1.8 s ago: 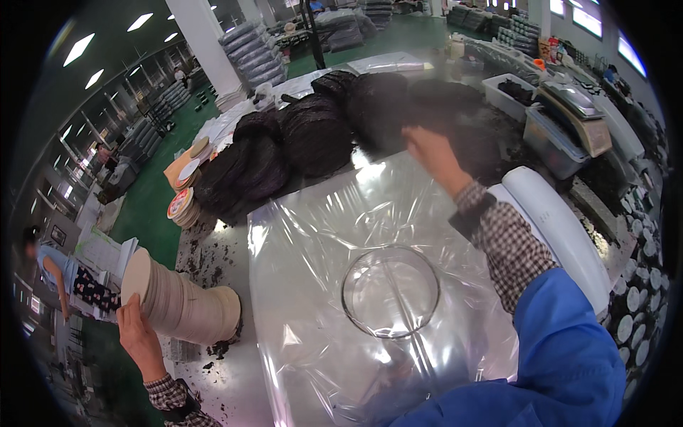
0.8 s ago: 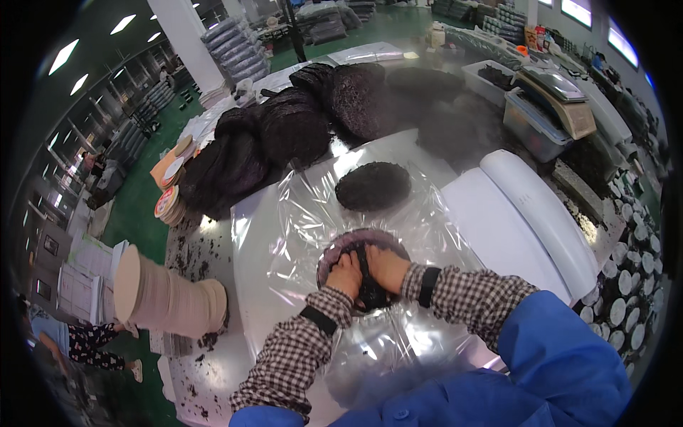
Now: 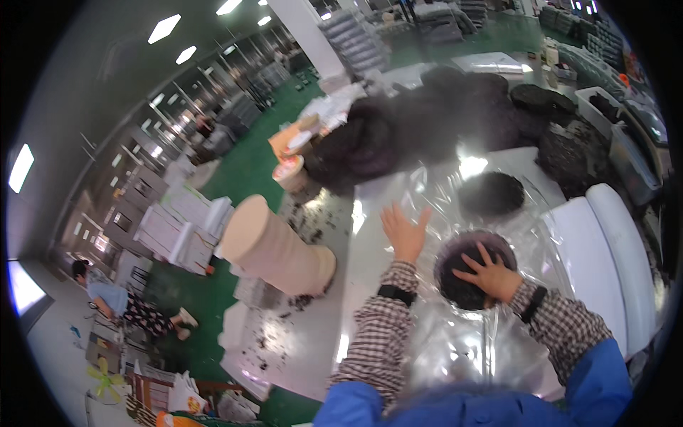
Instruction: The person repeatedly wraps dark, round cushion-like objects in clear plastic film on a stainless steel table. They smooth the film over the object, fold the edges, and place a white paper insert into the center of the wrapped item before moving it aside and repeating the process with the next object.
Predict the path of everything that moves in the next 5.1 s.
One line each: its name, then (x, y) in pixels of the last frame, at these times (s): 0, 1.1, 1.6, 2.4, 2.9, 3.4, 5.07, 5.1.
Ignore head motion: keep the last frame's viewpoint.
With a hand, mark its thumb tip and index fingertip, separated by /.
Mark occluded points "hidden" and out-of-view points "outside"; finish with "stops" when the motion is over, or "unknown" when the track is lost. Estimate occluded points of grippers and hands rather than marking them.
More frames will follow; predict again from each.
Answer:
clear plastic film sheet: (470, 283) (470, 283) (470, 283) (470, 283) (470, 283) (470, 283) (482, 231) (481, 233)
dark round seaweed cake: (491, 195) (494, 196) (496, 163) (481, 266) (471, 270) (467, 273) (491, 281) (481, 283)
left hand: (423, 220)/(393, 213) (456, 268)/(451, 240) (451, 267)/(444, 239) (444, 236)/(436, 218) (484, 293)/(479, 292) (472, 303)/(479, 260) (472, 292)/(477, 279) (471, 290)/(476, 277)
right hand: (487, 310)/(454, 276) (495, 222)/(503, 196) (513, 171)/(510, 154) (495, 247)/(491, 239) (488, 264)/(486, 250) (489, 301)/(499, 290) (527, 246)/(529, 231) (518, 249)/(520, 228)

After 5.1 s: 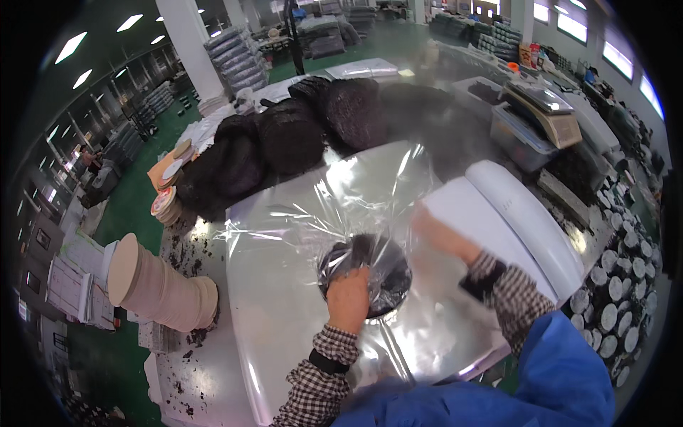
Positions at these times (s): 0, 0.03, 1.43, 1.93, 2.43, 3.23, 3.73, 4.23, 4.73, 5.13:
clear round plastic mold: (366, 282) (366, 282) (366, 282) (366, 282) (366, 282) (366, 282) (366, 282) (378, 270) (392, 256) (401, 249)
clear plastic film sheet: (347, 230) (345, 231) (366, 266) (383, 264) (382, 263) (369, 300) (370, 307) hidden hidden hidden
clear plastic film sheet: hidden hidden (328, 260) (328, 260) (328, 260) (328, 260) (328, 260) (328, 260) (328, 260) (376, 305)
dark round seaweed cake: (366, 275) (357, 280) (365, 276) (371, 273) (369, 274) (370, 284) (368, 277) (432, 257) hidden hidden
round white printed label: hidden hidden hidden hidden (491, 177) (363, 263) (372, 272) (434, 253) hidden hidden
white label backing sheet: (525, 224) (525, 224) (525, 224) (523, 210) (526, 216) hidden hidden hidden hidden hidden
left hand: (355, 290)/(357, 276) (353, 288)/(355, 275) (388, 294)/(378, 273) (381, 278)/(378, 254) (375, 279)/(372, 255) (348, 283)/(314, 241) (371, 257)/(363, 238) (336, 269)/(348, 264) (446, 348)/(442, 338) (451, 358)/(451, 350)
right hand: (399, 234)/(401, 220) (389, 239)/(390, 218) (364, 248)/(365, 220) (541, 259)/(549, 247) (486, 185)/(488, 177) (347, 284)/(338, 253) (384, 246)/(387, 238) (465, 249)/(456, 219) (408, 304)/(405, 282) (409, 284)/(418, 276)

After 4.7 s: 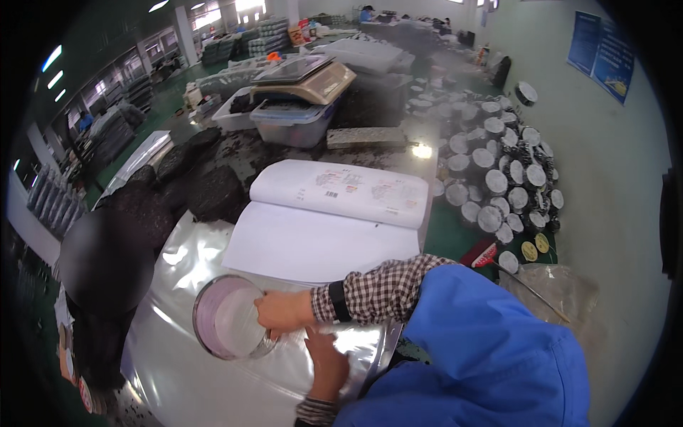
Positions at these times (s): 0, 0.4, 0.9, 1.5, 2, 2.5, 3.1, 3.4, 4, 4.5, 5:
clear round plastic mold: (235, 317) (232, 309) (189, 355) stops
clear plastic film sheet: (224, 363) (264, 360) (227, 360) (229, 335) (234, 360) (234, 360) (226, 354) (217, 361) stops
dark round seaweed cake: (217, 194) (217, 194) (217, 194) (217, 193) (219, 209) (160, 322) (227, 348) (207, 352) (214, 348) hidden hidden
dark round seaweed cake: hidden hidden hidden hidden hidden hidden (179, 250) (179, 250) (185, 250) (206, 348) (209, 345)
left hand: (351, 348)/(340, 343) (363, 352)/(357, 346) (236, 360)/(243, 347) (283, 394)/(228, 393) unknown
right hand: (284, 342)/(267, 326) (266, 329)/(270, 315) (280, 368)/(265, 362) (232, 205)/(208, 184) (233, 210)/(230, 201) (176, 284)/(168, 283) (245, 347)/(210, 323) (235, 357)/(200, 364) (202, 248)/(184, 244) (209, 333)/(191, 315) (213, 328)/(200, 314)

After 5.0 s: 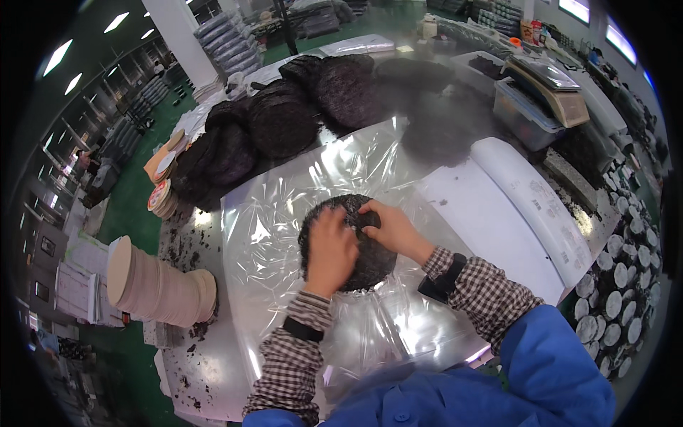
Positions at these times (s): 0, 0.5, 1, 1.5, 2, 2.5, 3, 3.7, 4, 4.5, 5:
clear plastic film sheet: (352, 256) (352, 256) (352, 256) (373, 256) (331, 251) (377, 207) (359, 207) (396, 233) (420, 247) (421, 249) (427, 249)
dark round seaweed cake: (348, 242) (346, 245) (347, 248) (358, 246) (361, 249) (388, 253) (386, 256) (395, 249) (403, 249) (406, 253) (408, 251)
round white printed label: hidden hidden hidden hidden hidden hidden hidden hidden (555, 206) (596, 190) (631, 174)
left hand: (352, 247)/(350, 228) (355, 257)/(346, 250) (356, 267)/(351, 237) (388, 268)/(385, 230) (365, 334)/(363, 312) (386, 266)/(390, 251) (341, 233)/(338, 220) (424, 285)/(395, 236) (402, 254)/(389, 222) (414, 265)/(400, 240) (411, 259)/(399, 233)
right hand: (366, 231)/(365, 211) (370, 268)/(368, 243) (377, 235)/(365, 212) (471, 232)/(471, 209) (356, 277)/(371, 262) (449, 220)/(450, 208) (387, 272)/(387, 244) (418, 258)/(402, 246) (532, 208)/(542, 196) (595, 175)/(591, 177) (642, 162)/(635, 158)

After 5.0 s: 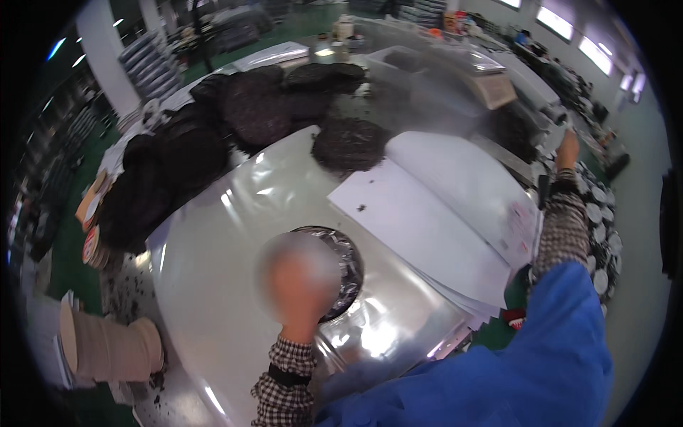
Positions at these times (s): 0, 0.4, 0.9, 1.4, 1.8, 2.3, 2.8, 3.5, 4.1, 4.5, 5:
clear round plastic mold: (322, 274) (322, 274) (322, 274) (322, 274) (322, 274) (305, 281) (313, 296) (319, 264) (315, 261) (314, 324) (246, 287)
clear plastic film sheet: (339, 267) (327, 307) (325, 315) (325, 315) (325, 315) (311, 320) (293, 289) hidden hidden hidden hidden
clear plastic film sheet: (256, 235) (256, 235) (256, 235) (256, 235) (256, 235) (256, 235) (256, 235) (256, 235) (237, 342) (288, 322) (265, 285)
dark round seaweed cake: (320, 273) (315, 288) (303, 283) (303, 283) (303, 283) (305, 281) (298, 283) hidden hidden hidden hidden
round white printed label: (555, 141) (307, 259) (302, 278) (304, 278) (306, 277) (305, 277) (299, 247) hidden hidden hidden hidden
left hand: (326, 280)/(307, 257) (319, 292)/(295, 249) (278, 307)/(243, 262) (331, 289)/(292, 260) (333, 286)/(293, 255) (270, 278)/(258, 269) (262, 282)/(276, 269) (414, 325)/(403, 304) (399, 331)/(393, 315) (251, 293)/(244, 273) (273, 330)/(215, 304)
right hand: (567, 127)/(558, 125) (301, 278)/(283, 250) (285, 289)/(270, 254) (300, 242)/(315, 238) (317, 249)/(319, 243) (304, 237)/(314, 234) (340, 290)/(307, 225) unknown

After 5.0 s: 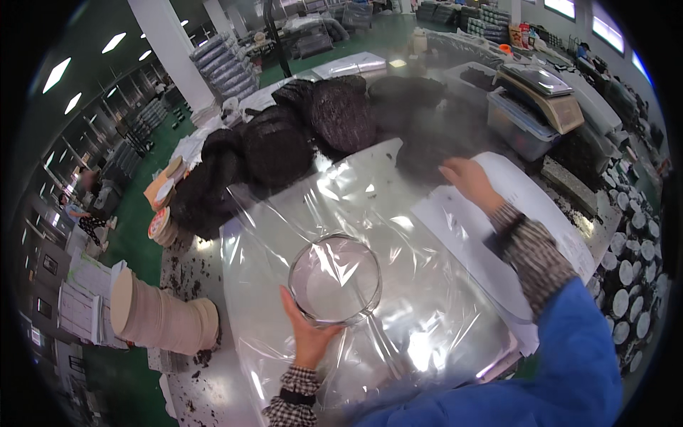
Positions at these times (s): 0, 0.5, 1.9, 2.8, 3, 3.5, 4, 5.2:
clear round plastic mold: (335, 280) (352, 282) stops
clear plastic film sheet: (368, 283) (368, 283) (355, 286) (351, 298) (351, 298) (373, 287) (358, 300) (358, 300)
dark round seaweed cake: (429, 162) (442, 119) (346, 276) (351, 288) (354, 285) (362, 292) (362, 292) hidden
dark round seaweed cake: hidden hidden (452, 163) (452, 163) (452, 163) (452, 163) (373, 168) (358, 280)
left hand: (346, 324)/(297, 290) (130, 309)/(113, 299) (347, 291)/(347, 269) (364, 411)/(387, 372) (358, 367)/(364, 352) (399, 387)/(418, 367) (301, 254)/(310, 261) (376, 294)/(355, 270)
right hand: (444, 179)/(448, 175) (452, 120)/(452, 111) (361, 277)/(360, 257) (363, 317)/(329, 291) (367, 313)/(334, 288) (428, 240)/(427, 236) (406, 152)/(427, 110) (386, 296)/(379, 273)

